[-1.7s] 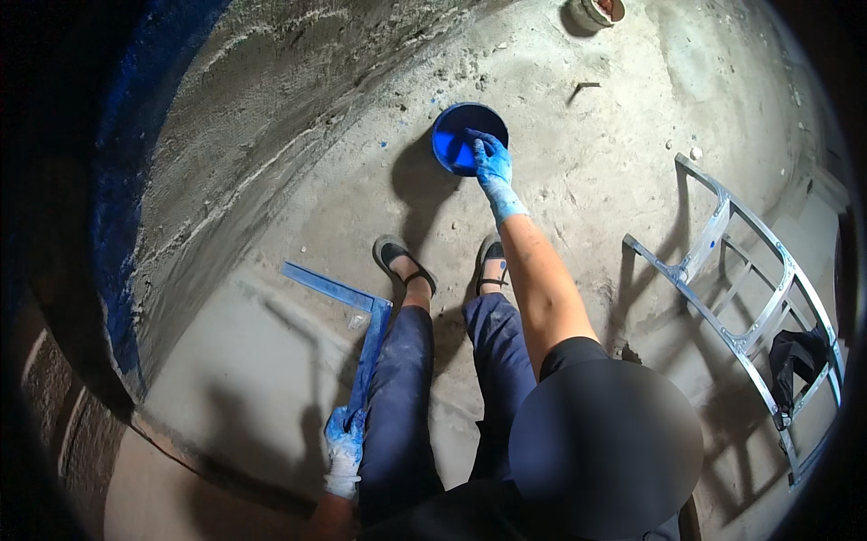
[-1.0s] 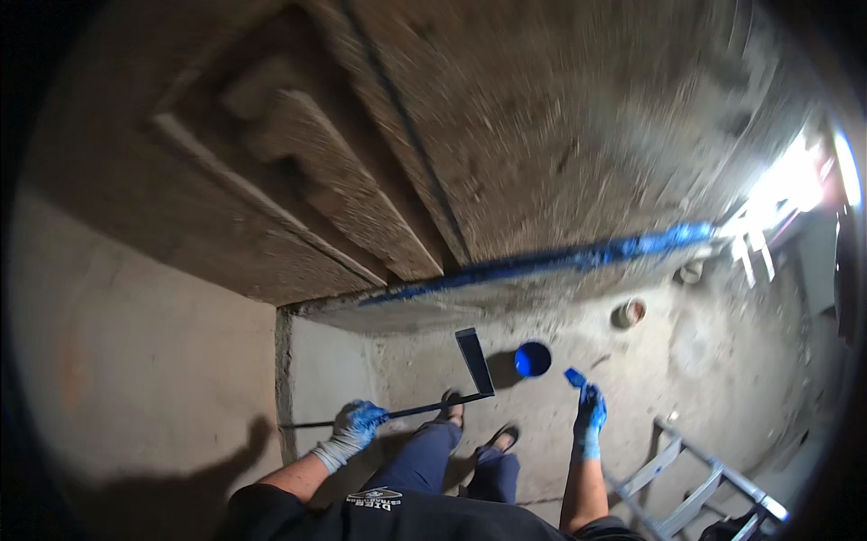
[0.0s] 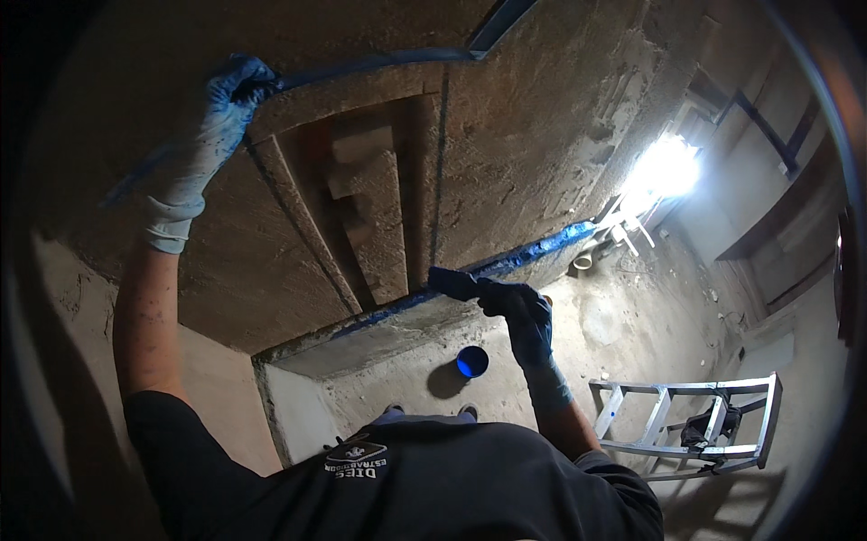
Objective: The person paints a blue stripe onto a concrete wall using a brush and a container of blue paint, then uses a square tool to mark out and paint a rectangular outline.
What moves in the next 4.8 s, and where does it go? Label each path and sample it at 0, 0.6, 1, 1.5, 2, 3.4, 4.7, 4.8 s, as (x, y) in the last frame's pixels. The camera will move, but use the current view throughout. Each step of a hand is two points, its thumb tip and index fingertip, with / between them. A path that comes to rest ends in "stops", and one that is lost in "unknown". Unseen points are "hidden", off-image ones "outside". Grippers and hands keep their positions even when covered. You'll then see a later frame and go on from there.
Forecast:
blue paintbrush: (471, 288) (480, 269) (465, 208) (300, 152) (306, 141) hidden (460, 149) (462, 147)
blue L-shaped metal square: (345, 65) (346, 68) (333, 73) (452, 63) (458, 55) (456, 60) (327, 83) (267, 91)
left hand: (263, 87)/(270, 79) (256, 89)/(266, 81) (269, 84)/(273, 76) (270, 78)/(268, 74) (273, 76)/(271, 73) (271, 83)/(266, 80) (202, 149)/(207, 128) (182, 193)/(185, 182)
right hand: (517, 294)/(495, 288) (527, 274)/(503, 271) (524, 223)/(497, 208) (350, 196)/(318, 183) (340, 184)/(308, 180) (335, 163)/(307, 151) (505, 192)/(492, 175) (518, 189)/(500, 171)

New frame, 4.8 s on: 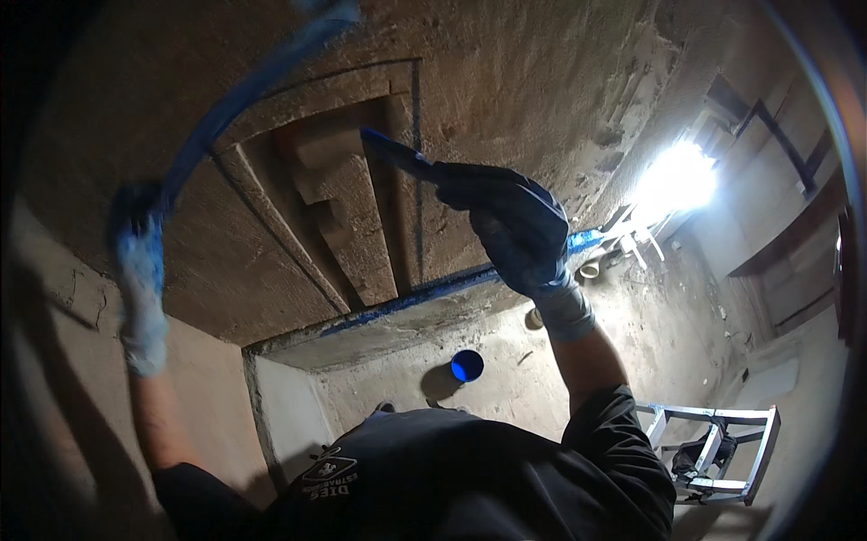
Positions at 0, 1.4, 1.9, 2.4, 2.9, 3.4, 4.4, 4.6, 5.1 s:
blue paintbrush: (413, 161) (236, 145) (237, 148) (235, 164) (249, 165) (260, 205) (252, 172) (228, 165) (299, 122)
blue L-shaped metal square: (241, 97) (159, 317) (152, 319) (157, 320) (162, 323) (140, 346) (143, 349) (152, 346) (161, 340)
left hand: (159, 201)/(164, 190) (281, 344)/(274, 338) (279, 350)/(276, 346) (283, 351)/(279, 347) (288, 353)/(277, 346) (284, 360)/(279, 348) (278, 361)/(291, 353) (285, 357)/(295, 350) (290, 354)/(300, 349)
right hand: (477, 210)/(458, 188) (274, 132)/(271, 132) (271, 145)/(274, 135) (272, 173)/(265, 155) (290, 197)/(273, 185) (296, 224)/(283, 209) (287, 223)/(268, 212) (265, 224)/(242, 214) (333, 178)/(308, 169)

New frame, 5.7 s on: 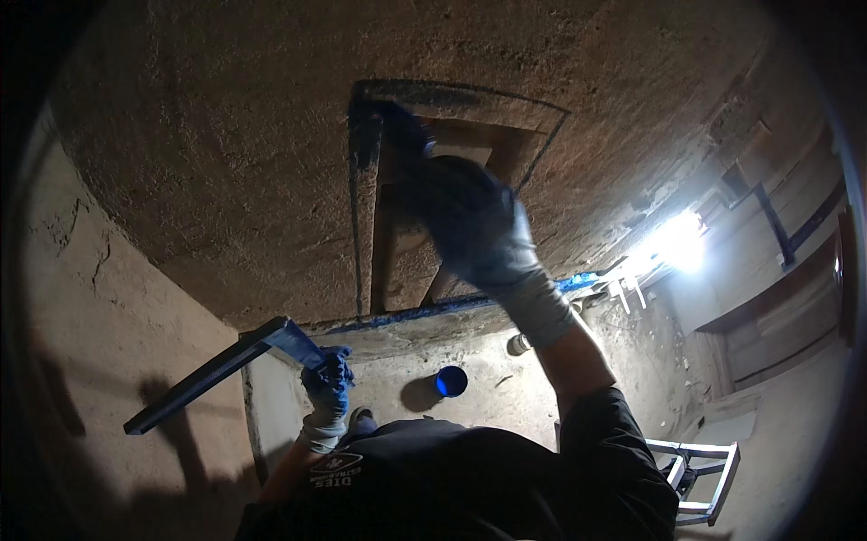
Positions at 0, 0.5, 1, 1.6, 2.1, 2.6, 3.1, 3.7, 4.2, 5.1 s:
blue paint bucket: (451, 381) (451, 381) (451, 381) (451, 381) (451, 381) (449, 381) (446, 386) (448, 388) (451, 375) (400, 333)
blue paintbrush: (410, 138) (463, 145) (545, 263) (479, 401) (437, 423) (449, 421) (458, 425) (499, 412) (465, 365) (453, 317)
blue L-shaped metal square: (302, 346) (316, 345) (346, 352) (351, 390) (341, 383) (355, 409) stops
left hand: (336, 358)/(341, 352) (342, 359)/(345, 359) (336, 366)/(339, 366) (336, 399)/(331, 400) (317, 383)/(315, 387) (439, 379)/(426, 376) (439, 400)/(441, 402) (430, 395)/(422, 391) (418, 390)/(410, 383) (362, 342)/(364, 333)
right hand: (433, 209)/(411, 190) (467, 206)/(448, 190) (563, 307)/(558, 292) (503, 396)/(489, 401) (455, 427)/(445, 429) (467, 430)/(456, 429) (473, 435)/(464, 435) (520, 417)/(509, 418) (458, 354)/(453, 351) (481, 303)/(468, 309)

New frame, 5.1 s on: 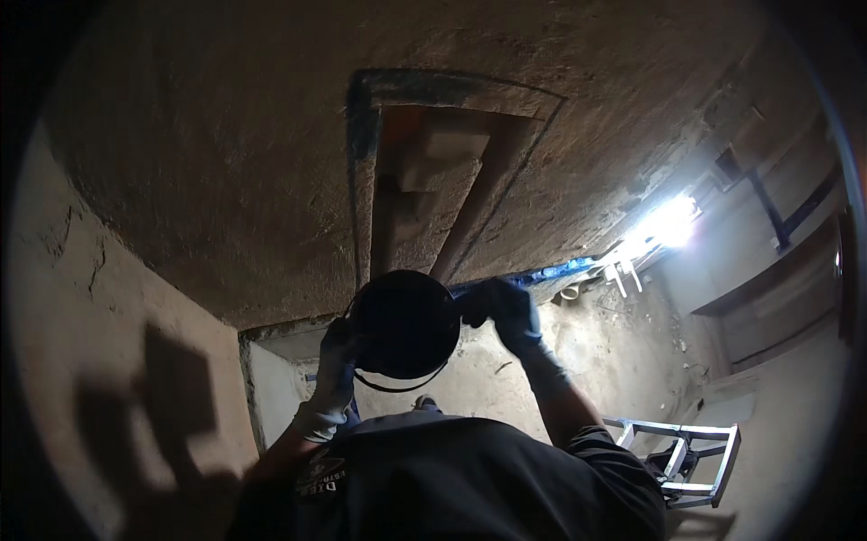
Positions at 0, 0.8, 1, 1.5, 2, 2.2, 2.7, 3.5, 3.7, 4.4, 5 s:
blue paint bucket: (402, 325) (392, 328) (397, 328) (418, 328) (427, 328) (427, 329) (431, 326) (435, 326) (424, 331) (393, 336) (413, 322)
blue paintbrush: (454, 306) (396, 126) (429, 116) (526, 124) (567, 133) (555, 140) (556, 141) (416, 139) (498, 123) (429, 137) (545, 141)
left hand: (364, 335)/(366, 327) (356, 343)/(353, 340) (357, 342)/(355, 341) (372, 342)/(371, 328) (377, 346)/(374, 331) (379, 346)/(374, 330) (382, 345)/(372, 328) (385, 343)/(383, 330) (377, 348)/(375, 338) (354, 355)/(353, 346) (366, 341)/(356, 327)
right hand: (482, 291)/(468, 297) (431, 211)/(417, 202) (453, 191)/(439, 175) (536, 184)/(524, 163) (569, 188)/(563, 180) (557, 201)/(554, 181) (557, 204)/(558, 178) (454, 223)/(436, 186) (514, 194)/(502, 179) (453, 212)/(439, 199) (540, 199)/(535, 192)

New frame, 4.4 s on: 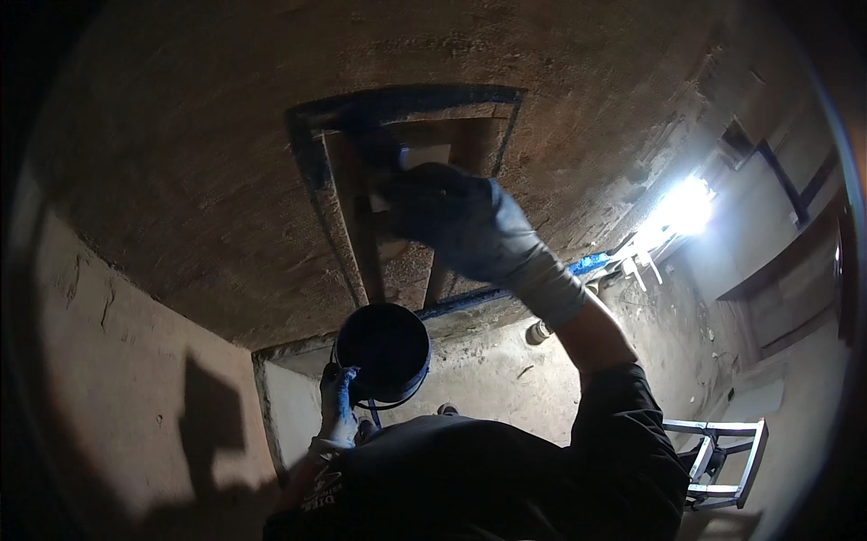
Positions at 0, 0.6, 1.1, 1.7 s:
blue paint bucket: (382, 352) (395, 339) (403, 335) (408, 338)
blue paintbrush: (381, 153) (512, 136) (473, 152) (529, 139)
left hand: (353, 369)/(353, 360) (363, 356)/(356, 341) (371, 352)/(364, 338) (373, 356)/(367, 341)
right hand: (416, 227)/(399, 216) (514, 201)/(507, 194) (501, 216)/(493, 198) (536, 195)/(534, 178)

